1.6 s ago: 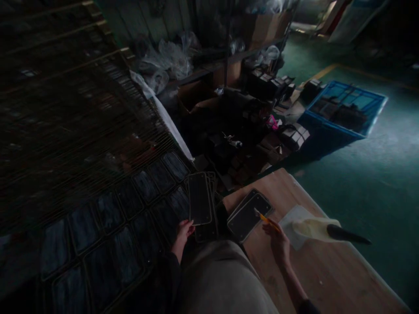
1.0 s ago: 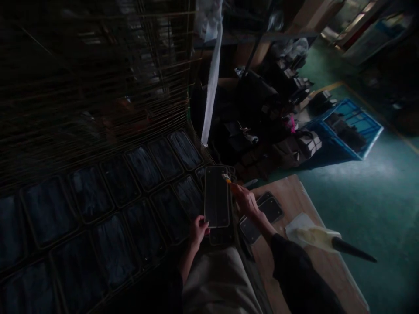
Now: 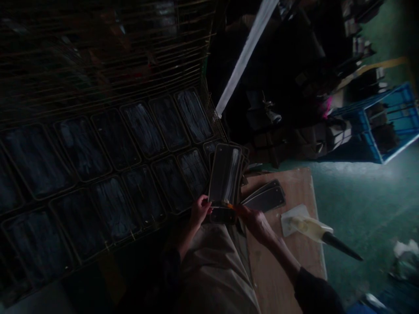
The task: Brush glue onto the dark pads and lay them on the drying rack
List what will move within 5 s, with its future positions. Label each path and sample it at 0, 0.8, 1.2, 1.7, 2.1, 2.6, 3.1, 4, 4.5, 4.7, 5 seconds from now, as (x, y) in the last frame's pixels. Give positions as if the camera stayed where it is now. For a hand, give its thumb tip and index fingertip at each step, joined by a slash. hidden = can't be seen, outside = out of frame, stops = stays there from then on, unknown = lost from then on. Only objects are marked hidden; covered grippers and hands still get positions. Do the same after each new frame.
orange-handled glue brush: (232, 207) (227, 208) (231, 162) (220, 182) (223, 190) (227, 203) (241, 155) (233, 204) (237, 194) (235, 209) (235, 207)
right hand: (240, 213)/(234, 208) (232, 214)/(226, 210) (237, 168)/(233, 163) (225, 189)/(219, 184) (231, 198)/(225, 193) (237, 206)/(231, 203) (246, 166)/(241, 161) (242, 213)/(234, 210) (248, 203)/(241, 199) (246, 215)/(239, 213) (247, 211)/(241, 209)

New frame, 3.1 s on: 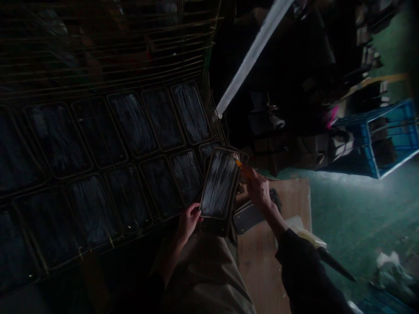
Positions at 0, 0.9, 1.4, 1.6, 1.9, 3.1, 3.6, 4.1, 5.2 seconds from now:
orange-handled glue brush: (240, 165) (226, 219) (232, 207) (229, 224) (229, 222) hidden hidden hidden (239, 189)
dark rectangular pad: (219, 184) (221, 183) (221, 183) (221, 184) (221, 184) (105, 138) (47, 133) (55, 139) (55, 139)
dark rectangular pad: hidden hidden hidden hidden hidden (216, 180) (216, 180) (216, 180) (220, 201)
left hand: (202, 210)/(201, 205) (202, 211)/(200, 206) (204, 211)/(201, 206) (204, 211)/(201, 206) (206, 212)/(202, 207) (56, 160)/(60, 138) (25, 168)/(25, 162) (39, 171)/(37, 174) (208, 226)/(203, 232)
right hand: (245, 178)/(240, 171) (236, 230)/(227, 225) (243, 219)/(236, 213) (240, 233)/(233, 230) (242, 229)/(235, 225) unknown

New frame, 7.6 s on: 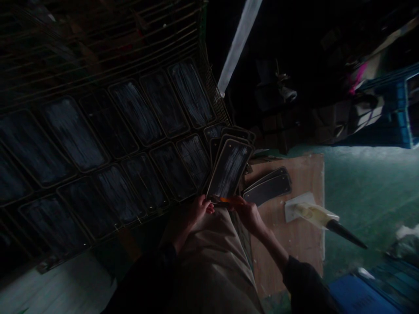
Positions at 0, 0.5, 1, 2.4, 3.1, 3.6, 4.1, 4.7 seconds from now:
orange-handled glue brush: (225, 201) (233, 173) (242, 158) (249, 171) (226, 205) (246, 192) (238, 205) (244, 151)
dark rectangular pad: (228, 171) (228, 172) (229, 170) (235, 168) stops
right hand: (233, 204)/(227, 201) (241, 177)/(237, 175) (251, 160)/(247, 158) (255, 184)/(250, 177) (234, 218)/(228, 209) (253, 197)/(250, 192) (244, 213)/(240, 208) (251, 161)/(248, 156)

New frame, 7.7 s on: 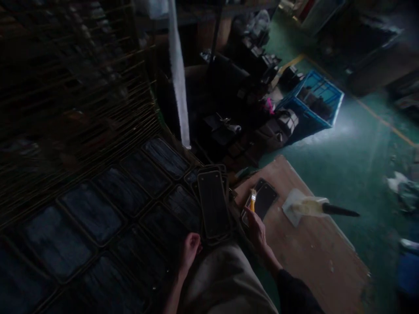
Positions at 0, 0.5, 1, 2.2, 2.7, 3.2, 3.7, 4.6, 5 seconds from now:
orange-handled glue brush: (253, 205) (321, 218) (316, 213) (317, 225) (318, 227) (313, 226) (225, 187) (227, 229) (215, 182)
right hand: (249, 218)/(245, 208) (329, 219)/(321, 217) (316, 211)/(310, 210) (326, 225)/(320, 224) (326, 225)/(320, 224) (317, 221)/(312, 220) (234, 197)/(227, 191) (235, 230)/(229, 229) (221, 189)/(216, 184)

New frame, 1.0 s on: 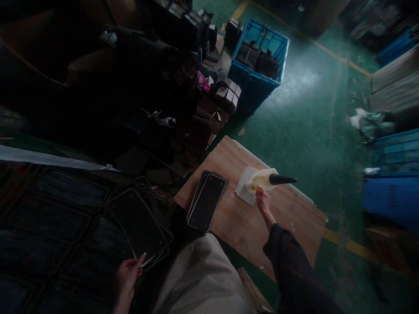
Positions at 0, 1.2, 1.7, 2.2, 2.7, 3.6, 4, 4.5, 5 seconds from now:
orange-handled glue brush: (259, 190) (263, 201) (264, 204) (244, 213) (106, 220) (124, 265) (98, 215) (119, 275) (88, 222)
right hand: (258, 189)/(256, 188) (270, 200)/(266, 200) (271, 199)/(266, 200) (245, 208)/(245, 205) (116, 229)/(110, 223) (130, 264)/(127, 264) (105, 221)/(103, 216) (125, 272)/(122, 274) (96, 228)/(94, 224)

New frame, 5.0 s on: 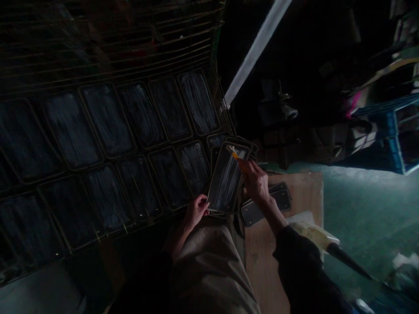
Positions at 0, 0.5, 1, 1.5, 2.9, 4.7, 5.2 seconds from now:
orange-handled glue brush: (236, 158) (221, 211) (233, 207) (251, 178) (242, 169) hidden hidden
dark rectangular pad: (228, 177) (228, 177) (228, 177) (227, 179) (228, 179) (210, 166) (134, 109)
left hand: (211, 203)/(208, 201) (209, 202)/(208, 200) (209, 203)/(207, 200) (210, 202)/(208, 199) (211, 202)/(208, 198) (181, 185)/(185, 177) (130, 134)/(129, 133)
right hand: (242, 170)/(237, 163) (229, 217)/(222, 213) (244, 216)/(237, 211) (259, 188)/(253, 181) (249, 181)/(242, 173) unknown

